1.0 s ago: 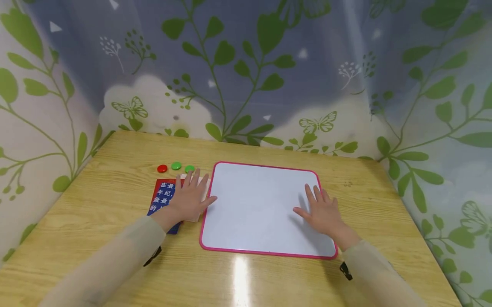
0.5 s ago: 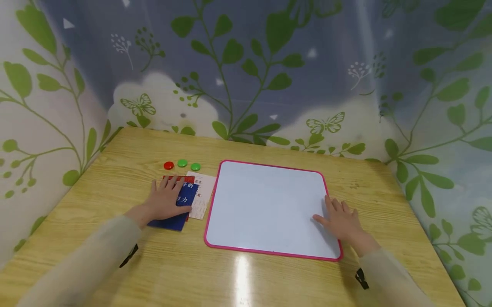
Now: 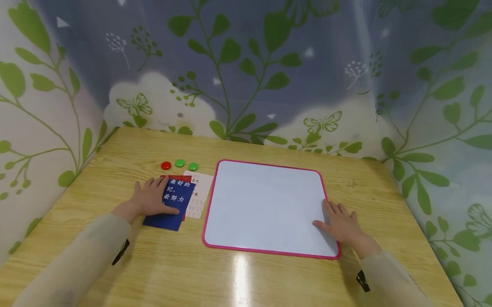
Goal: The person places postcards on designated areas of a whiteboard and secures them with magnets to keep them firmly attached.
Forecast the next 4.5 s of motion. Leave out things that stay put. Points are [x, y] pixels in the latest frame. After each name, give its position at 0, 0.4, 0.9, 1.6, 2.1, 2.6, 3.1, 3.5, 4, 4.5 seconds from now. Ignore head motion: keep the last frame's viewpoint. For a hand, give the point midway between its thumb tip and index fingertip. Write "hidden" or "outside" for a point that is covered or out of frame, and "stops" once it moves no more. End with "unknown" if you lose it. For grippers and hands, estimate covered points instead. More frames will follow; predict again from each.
blue postcard with white text: [171, 206] [173, 205] [173, 201] [176, 197] [203, 189] [225, 192] [231, 197] stops
left hand: [178, 191] [179, 191] [174, 183] [172, 174] [196, 169] [216, 171] [221, 178] [220, 180] [211, 167] [188, 161]

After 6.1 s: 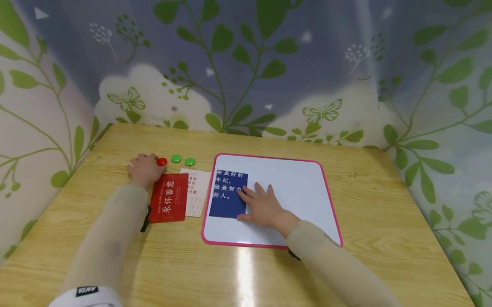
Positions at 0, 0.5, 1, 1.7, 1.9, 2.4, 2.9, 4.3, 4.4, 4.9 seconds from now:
round red magnet: [161, 161] [164, 162] [185, 153] [226, 167] [228, 170] stops
left hand: [165, 163] [167, 164] [187, 155] [226, 167] [229, 169] [231, 171] [230, 172] [174, 178] [170, 180] [169, 182]

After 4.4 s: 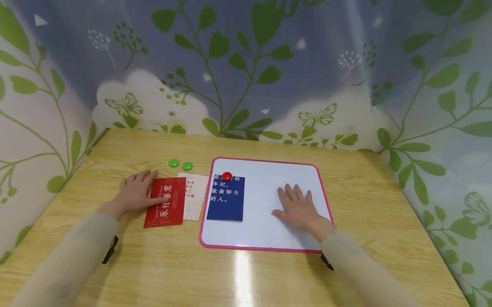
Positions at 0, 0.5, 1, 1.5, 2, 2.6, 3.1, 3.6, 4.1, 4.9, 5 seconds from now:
red postcard with white text: [166, 202] [164, 203] [164, 202] [164, 199] [167, 196] [187, 187] [224, 183] [254, 186] [260, 192] [265, 197] [266, 198]
left hand: [167, 184] [166, 186] [161, 184] [155, 175] [156, 169] [176, 160] [212, 158] [240, 161] [248, 166] [253, 173] [253, 172]
right hand: [275, 197] [307, 199] [309, 201] unknown

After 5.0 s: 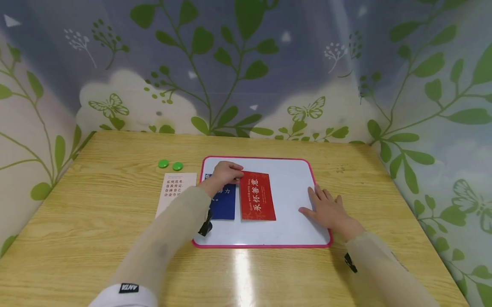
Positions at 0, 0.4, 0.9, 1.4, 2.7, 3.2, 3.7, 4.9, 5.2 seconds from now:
round green magnet: [178, 165] [178, 165] [178, 165] [178, 165] [178, 165] [178, 167] [191, 161] [241, 165] [250, 169]
left hand: [244, 170] [236, 162] [208, 157] [188, 157] [180, 165] [182, 166] [194, 163] [242, 166] [251, 169]
right hand: [302, 196] [302, 196] [285, 199] [266, 209] stops

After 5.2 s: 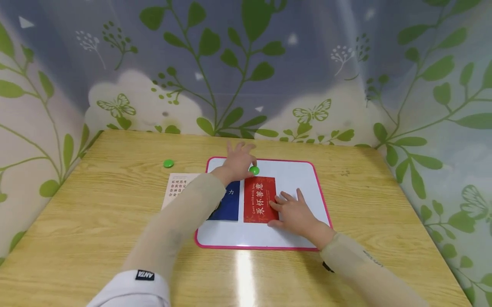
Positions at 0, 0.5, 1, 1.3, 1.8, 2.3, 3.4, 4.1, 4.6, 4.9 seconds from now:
pale pink postcard with red text: [177, 187] [177, 187] [177, 187] [177, 187] [177, 187] [177, 187] [177, 187] [172, 195] [173, 190] [175, 187]
left hand: [255, 170] [259, 174] [260, 177] [255, 174] [223, 170] [193, 179] [180, 184] [174, 174] [172, 169] [174, 165]
right hand: [268, 210] [268, 210] [269, 210] [268, 210] [268, 205] [280, 201] [307, 200] unknown

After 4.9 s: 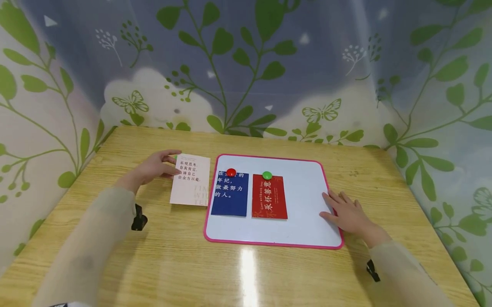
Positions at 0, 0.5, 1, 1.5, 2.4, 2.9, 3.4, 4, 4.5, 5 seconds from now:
pale pink postcard with red text: [191, 180] [220, 175] [262, 177] [287, 183] [306, 197] stops
left hand: [184, 161] [211, 157] [251, 158] [275, 164] [291, 178] [291, 176] [273, 153] [222, 140] [191, 146] [183, 156]

